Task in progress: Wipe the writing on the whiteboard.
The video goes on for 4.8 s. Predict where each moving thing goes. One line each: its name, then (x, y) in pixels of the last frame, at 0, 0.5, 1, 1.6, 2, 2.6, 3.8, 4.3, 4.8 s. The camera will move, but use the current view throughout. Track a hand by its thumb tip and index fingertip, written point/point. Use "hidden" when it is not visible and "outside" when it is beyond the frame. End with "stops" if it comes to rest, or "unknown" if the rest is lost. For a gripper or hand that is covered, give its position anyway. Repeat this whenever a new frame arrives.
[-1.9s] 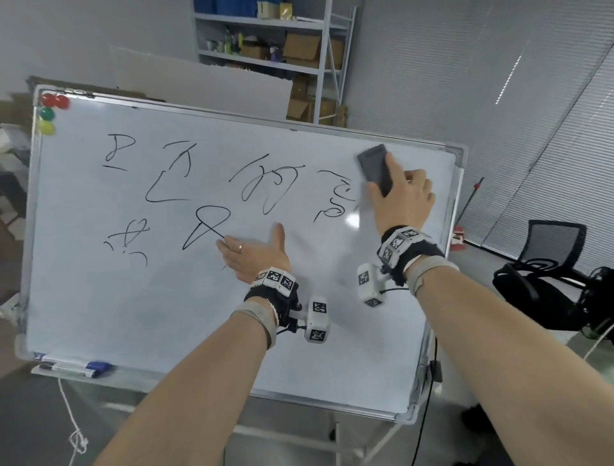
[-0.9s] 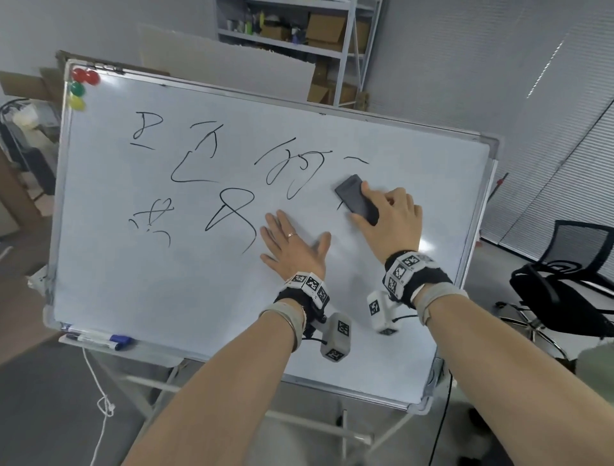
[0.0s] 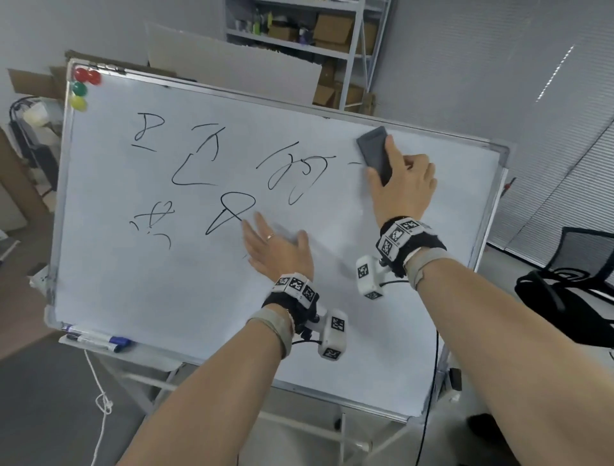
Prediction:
dark gray whiteboard eraser: (377, 155) (313, 182) (273, 200) (275, 144) (230, 215) (231, 239) (233, 234) (208, 180) (226, 199)
left hand: (300, 233)/(256, 217) (229, 247)/(201, 282) (215, 252)/(199, 277) (197, 248)/(185, 275) (187, 261)/(174, 283) (183, 274)/(196, 288) (181, 261)/(179, 270) (110, 239)/(86, 236) (123, 212)/(90, 200)
right hand: (371, 171)/(390, 143) (313, 196)/(323, 166) (274, 214)/(279, 185) (277, 160)/(283, 128) (237, 228)/(231, 199) (241, 251)/(234, 224) (240, 248)/(242, 220) (209, 192)/(221, 167) (217, 210)/(242, 195)

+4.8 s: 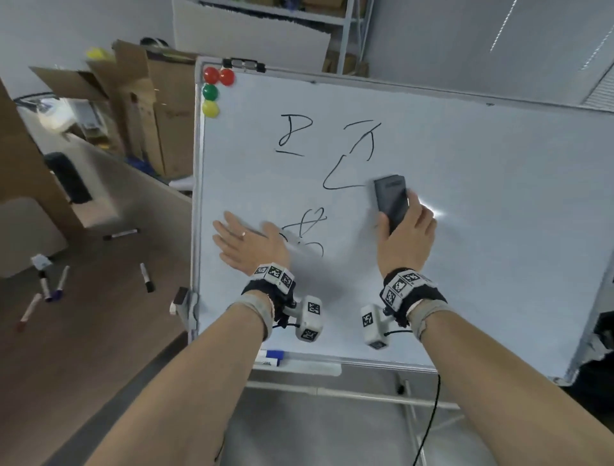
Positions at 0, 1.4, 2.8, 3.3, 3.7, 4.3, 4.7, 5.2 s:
dark gray whiteboard eraser: (391, 201) (301, 229) (299, 248) (374, 178) (276, 174) (384, 121) (260, 136) (382, 133)
left hand: (264, 226)/(226, 217) (207, 222)/(180, 225) (199, 246)/(193, 261) (210, 186)/(192, 205) (188, 181)/(181, 206) (191, 152)/(190, 169) (186, 156)/(189, 178) (197, 161)/(202, 182)
right hand: (383, 214)/(411, 196) (303, 241)/(315, 212) (293, 265)/(316, 249) (361, 189)/(388, 184) (273, 192)/(292, 172) (370, 133)/(394, 114) (259, 156)/(265, 127) (367, 147)/(390, 129)

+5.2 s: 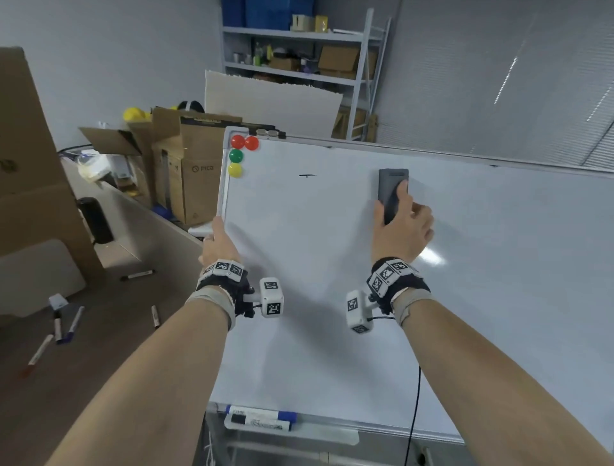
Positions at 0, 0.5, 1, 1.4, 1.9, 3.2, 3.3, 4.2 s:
dark gray whiteboard eraser: (392, 193) (315, 166) (287, 159) (294, 166) (271, 190) (223, 332) (219, 343) (321, 437)
left hand: (217, 217)/(219, 234) (195, 220)/(201, 236) (203, 226)/(217, 241) (181, 233)/(199, 246) (179, 233)/(207, 255) (163, 310)/(206, 330) (165, 316)/(208, 333) (242, 448)/(228, 462)
right hand: (379, 205)/(400, 189) (307, 180)/(322, 157) (286, 176)/(295, 149) (295, 182)/(303, 154) (273, 208)/(278, 177) (224, 348)/(216, 321) (223, 362)/(215, 333) (329, 441)/(323, 413)

